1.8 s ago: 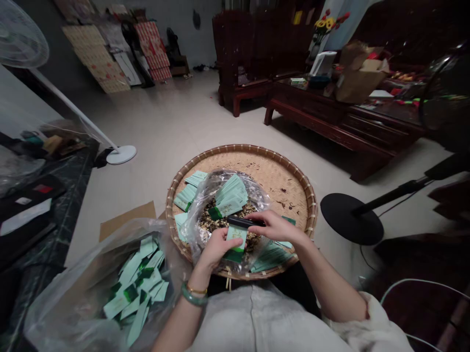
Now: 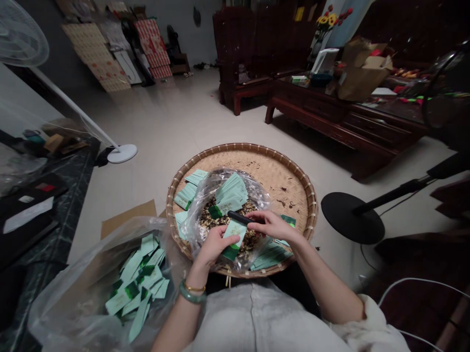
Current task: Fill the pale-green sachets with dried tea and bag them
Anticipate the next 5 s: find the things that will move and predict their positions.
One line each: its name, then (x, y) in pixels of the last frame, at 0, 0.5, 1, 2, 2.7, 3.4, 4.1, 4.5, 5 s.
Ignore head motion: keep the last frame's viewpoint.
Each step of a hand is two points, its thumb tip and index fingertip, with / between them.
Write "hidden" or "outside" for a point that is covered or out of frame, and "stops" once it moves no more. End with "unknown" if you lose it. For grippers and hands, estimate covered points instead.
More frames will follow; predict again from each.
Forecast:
black handheld heat sealer: (245, 221) (253, 216) (261, 227) hidden (263, 228) stops
pale-green sachet: (233, 240) (230, 235) (230, 233) hidden (159, 261) stops
pale-green sachet: hidden hidden hidden (228, 207) (224, 209) (229, 214) (234, 215) (235, 217) (234, 219)
left hand: (242, 238)/(241, 233) (238, 236)/(236, 228) (238, 234)/(235, 223) unknown
right hand: (246, 227)/(242, 221) (255, 224)/(249, 215) (253, 212)/(249, 213) (245, 211)/(243, 209) (235, 212)/(231, 207) (238, 211)/(239, 216) (238, 217)/(233, 221) (239, 213)/(232, 222) (236, 216)/(234, 225)

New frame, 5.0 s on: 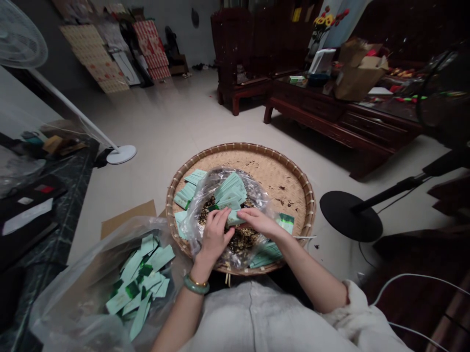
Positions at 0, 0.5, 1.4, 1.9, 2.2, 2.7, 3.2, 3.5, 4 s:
pale-green sachet: (234, 217) (230, 220) (227, 217) (222, 216) (222, 216) (221, 216) (222, 216) (224, 217) (227, 217)
left hand: (231, 225)/(233, 209) (231, 225)/(231, 211) (230, 222)/(226, 208) (228, 221)/(221, 208) (225, 222)/(220, 208) (223, 222)/(220, 208) (222, 222)/(220, 209) (224, 223)/(222, 210) (224, 224)/(225, 210)
right hand: (235, 213)/(233, 222) (234, 221)/(227, 212) (244, 209)/(239, 205) (240, 244)/(235, 219) (239, 243)/(233, 225) (241, 234)/(234, 227) (239, 226)/(239, 219) (240, 215)/(240, 208) (240, 215)/(231, 210)

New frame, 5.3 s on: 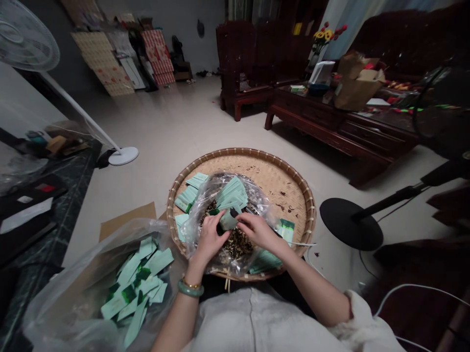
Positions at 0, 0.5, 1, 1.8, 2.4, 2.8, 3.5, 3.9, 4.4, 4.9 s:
pale-green sachet: (227, 221) (223, 221) (223, 221) (224, 221) (227, 222) (228, 221) (233, 221) (234, 216) (236, 231) (236, 235)
left hand: (228, 230)/(226, 211) (224, 228)/(221, 211) (224, 228)/(221, 211) (226, 228)/(225, 210) (226, 228)/(226, 211) (227, 229)/(227, 211) (230, 234)/(229, 221) (231, 231)/(227, 221) (231, 221)/(229, 219) (238, 228)/(237, 225)
right hand: (238, 224)/(233, 225) (237, 236)/(229, 227) (243, 220)/(240, 218) (235, 223)/(229, 219) (238, 223)/(235, 223) (237, 216)/(234, 218) (244, 213)/(245, 217) (244, 213)/(244, 205) (238, 221)/(251, 231) (237, 221)/(248, 232)

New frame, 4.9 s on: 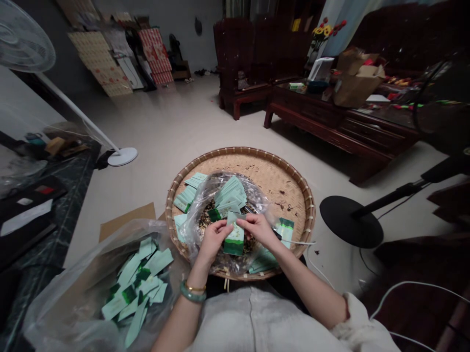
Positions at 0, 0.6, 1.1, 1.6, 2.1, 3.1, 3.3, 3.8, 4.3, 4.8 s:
pale-green sachet: (234, 235) (234, 238) (236, 241) (222, 222) (221, 222) (233, 235) stops
left hand: (236, 227)/(235, 225) (243, 241)/(240, 236) (235, 231)/(238, 241) (228, 224)/(228, 224) (227, 224)/(226, 224) (237, 230)/(240, 234) (236, 230)/(240, 235) (235, 229)/(238, 233) (232, 224)/(234, 226) (231, 223)/(230, 227)
right hand: (236, 221)/(247, 231) (234, 219)/(235, 221) (233, 218)/(241, 223) (249, 221)/(248, 212) (254, 227)/(253, 214) (244, 222)/(241, 215) stops

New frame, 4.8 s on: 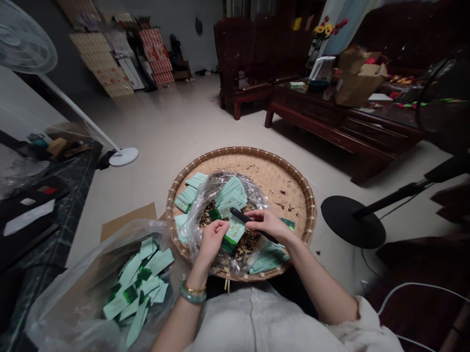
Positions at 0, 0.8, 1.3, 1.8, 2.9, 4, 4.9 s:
black handheld heat sealer: (248, 220) (255, 224) (259, 227) stops
pale-green sachet: (233, 234) (232, 230) (209, 238) (149, 255) stops
pale-green sachet: hidden hidden (228, 209) (227, 210) (233, 221) (231, 224) (226, 222)
left hand: (231, 224)/(230, 228) (228, 224)/(228, 226) (195, 217)/(199, 216) (218, 218)/(216, 207) (228, 225)/(229, 223) (223, 223)/(220, 205) (224, 229)/(225, 217)
right hand: (244, 225)/(241, 218) (241, 216)/(240, 219) (246, 209)/(241, 214) (239, 214)/(238, 211) (240, 217)/(241, 217) (240, 219)/(232, 227) (247, 215)/(237, 222)

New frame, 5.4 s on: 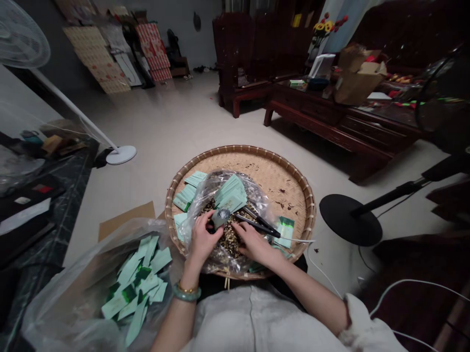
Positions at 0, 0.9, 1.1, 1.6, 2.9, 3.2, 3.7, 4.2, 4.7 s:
right hand: (242, 248)/(230, 224) (232, 229)/(232, 222) (235, 223)/(235, 218) (231, 219)/(225, 217) (238, 237)/(236, 235) (240, 217)/(241, 216) (233, 217)/(226, 219) (231, 222)/(225, 216) (234, 225)/(230, 228)

